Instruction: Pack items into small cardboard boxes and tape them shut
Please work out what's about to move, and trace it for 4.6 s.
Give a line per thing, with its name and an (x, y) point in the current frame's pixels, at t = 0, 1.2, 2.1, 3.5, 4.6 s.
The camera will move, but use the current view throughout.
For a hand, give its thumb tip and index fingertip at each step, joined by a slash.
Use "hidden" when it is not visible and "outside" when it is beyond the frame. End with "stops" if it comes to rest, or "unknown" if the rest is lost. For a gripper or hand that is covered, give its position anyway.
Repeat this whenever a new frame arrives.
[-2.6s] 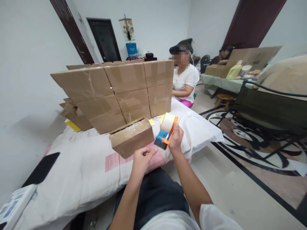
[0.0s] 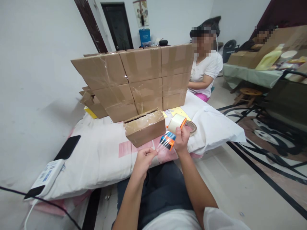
orange and blue tape dispenser: (173, 131) (174, 133) (172, 136) (168, 140) (167, 141)
strip of clear tape: (162, 146) (161, 151) (160, 153) (159, 153) (154, 149)
left hand: (160, 148)/(155, 159) (162, 152)/(156, 160) (161, 151)/(155, 160) (163, 154)/(159, 160) (166, 156)/(155, 153)

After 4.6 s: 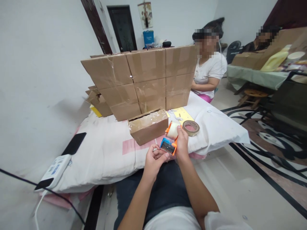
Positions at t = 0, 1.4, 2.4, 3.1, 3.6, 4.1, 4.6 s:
orange and blue tape dispenser: (170, 139) (191, 108) stops
strip of clear tape: (157, 146) (157, 149) (147, 139) (143, 120) hidden hidden hidden
left hand: (169, 153)/(159, 151) (158, 146)/(157, 147) (140, 143)/(138, 138) (146, 131)/(142, 118) (146, 131)/(147, 122) (150, 131)/(153, 121) (150, 130)/(152, 122)
right hand: (178, 125)/(173, 127) (191, 96)/(193, 102) (151, 136)/(151, 139) (146, 117)/(148, 119) (146, 118)/(150, 116) (147, 118)/(154, 111) (147, 119)/(154, 111)

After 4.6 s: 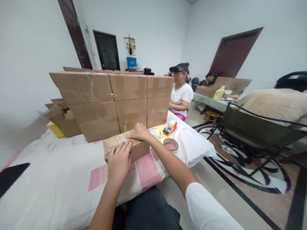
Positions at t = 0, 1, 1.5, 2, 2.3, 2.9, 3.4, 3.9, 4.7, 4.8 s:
small taped cardboard box: (126, 147) (126, 147) (126, 147) (127, 147) (126, 146) (125, 141) stops
left hand: (130, 152)/(132, 142) (130, 151)/(132, 142) (130, 151)/(132, 141) (130, 151)/(132, 141) (129, 151)/(131, 142) (128, 151)/(130, 139) (126, 150)/(128, 137) (125, 151)/(128, 138) unknown
right hand: (126, 138)/(135, 129) (127, 138)/(135, 129) (127, 137)/(135, 129) (127, 138)/(134, 130) (147, 126)/(146, 128) (153, 131)/(152, 131) (154, 134)/(153, 131) (154, 131)/(155, 130) (155, 128)/(155, 129) (155, 131)/(155, 129)

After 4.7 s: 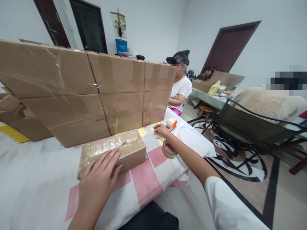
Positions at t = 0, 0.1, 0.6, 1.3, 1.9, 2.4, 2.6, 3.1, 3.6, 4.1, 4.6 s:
small taped cardboard box: (112, 154) (113, 154) (107, 157) (110, 162) (110, 162) (110, 162) (110, 162) (109, 157) (114, 158) (112, 160) (109, 162)
small white label sticker: (154, 130) (154, 130) (150, 131) (150, 162) (143, 169) (143, 173) (151, 153) (142, 154) (141, 158) (135, 164) (129, 173)
right hand: (152, 126)/(153, 128) (153, 130)/(153, 128) (152, 134)/(149, 128) (149, 162)/(153, 158) (144, 172)/(144, 164) (146, 172)/(145, 173) (153, 155)/(151, 155) (144, 156)/(141, 154) (143, 161)/(138, 161) (137, 172)/(129, 169) (132, 172)/(135, 149)

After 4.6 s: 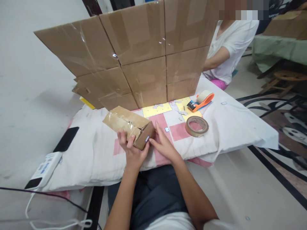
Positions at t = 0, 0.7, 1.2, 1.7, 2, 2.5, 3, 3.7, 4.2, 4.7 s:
small taped cardboard box: (130, 127) (129, 127) (129, 126) (127, 127) (128, 127) (128, 127) (128, 127) (139, 120) (277, 104) (228, 82)
left hand: (149, 141)/(137, 134) (146, 142)/(136, 136) (147, 142)/(136, 137) (145, 142)/(135, 137) (145, 142)/(136, 137) (144, 142)/(136, 137) (145, 142)/(136, 137) (156, 144)/(149, 141) (281, 131)/(296, 119) (234, 95)/(238, 85)
right hand: (151, 139)/(155, 120) (149, 138)/(149, 128) (149, 136)/(150, 130) (149, 137)/(149, 130) (149, 137)/(149, 130) (148, 137)/(149, 130) (148, 137)/(149, 130) (160, 139)/(162, 128) (276, 132)/(284, 126) (236, 97)/(239, 95)

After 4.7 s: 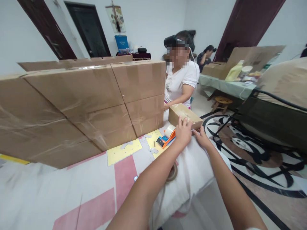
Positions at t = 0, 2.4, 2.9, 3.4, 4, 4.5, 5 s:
small taped cardboard box: (185, 118) (176, 118) stops
small cardboard box with torn flaps: hidden (15, 226) (58, 228) outside outside outside outside
yellow snack box: (12, 159) hidden hidden hidden (76, 229) outside outside
left hand: (191, 130)/(192, 122) outside unknown
right hand: (193, 130)/(195, 127) outside outside outside outside/(107, 205) outside/(109, 183) outside/(107, 185)

